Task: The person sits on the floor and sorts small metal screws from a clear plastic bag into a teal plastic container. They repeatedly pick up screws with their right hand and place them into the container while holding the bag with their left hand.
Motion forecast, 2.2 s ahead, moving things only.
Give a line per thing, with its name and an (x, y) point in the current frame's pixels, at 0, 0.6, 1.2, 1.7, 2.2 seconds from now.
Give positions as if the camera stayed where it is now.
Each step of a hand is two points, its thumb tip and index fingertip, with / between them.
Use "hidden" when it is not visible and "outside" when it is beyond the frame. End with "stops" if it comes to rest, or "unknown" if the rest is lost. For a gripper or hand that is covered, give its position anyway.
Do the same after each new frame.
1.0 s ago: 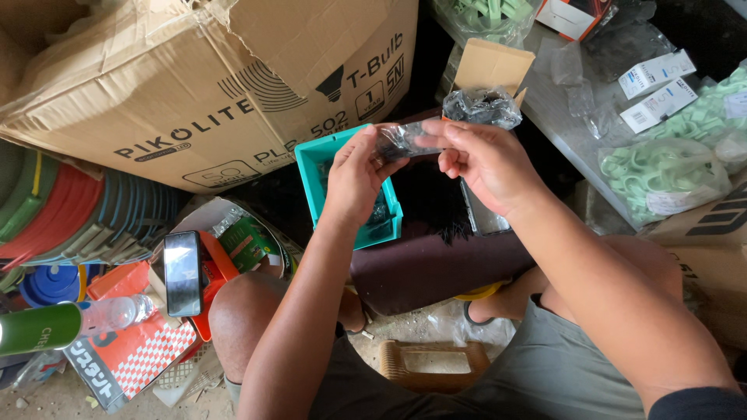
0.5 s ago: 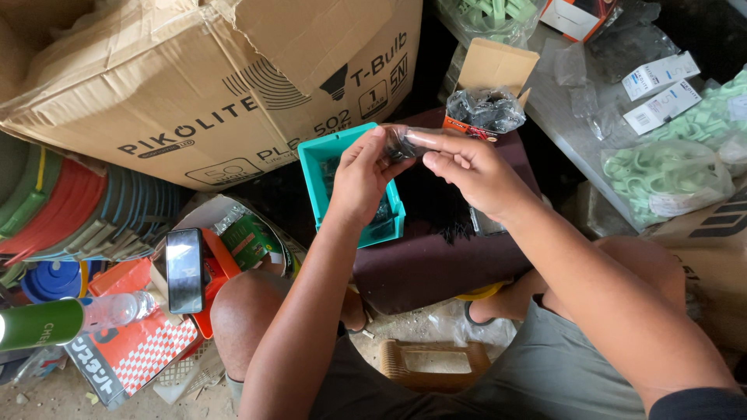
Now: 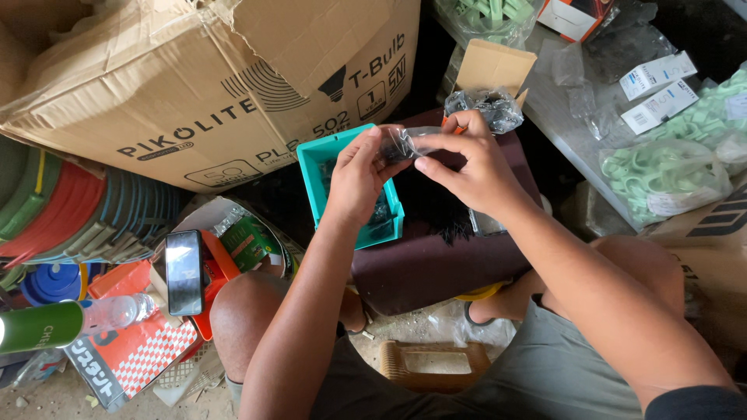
small clear plastic bag of screws: (405, 142) (388, 135) stops
left hand: (376, 130)/(396, 126) (351, 125)/(371, 122) stops
right hand: (419, 164)/(416, 140) (423, 161)/(422, 154) (416, 219)/(408, 199) (420, 201)/(413, 197) (431, 198)/(426, 199)

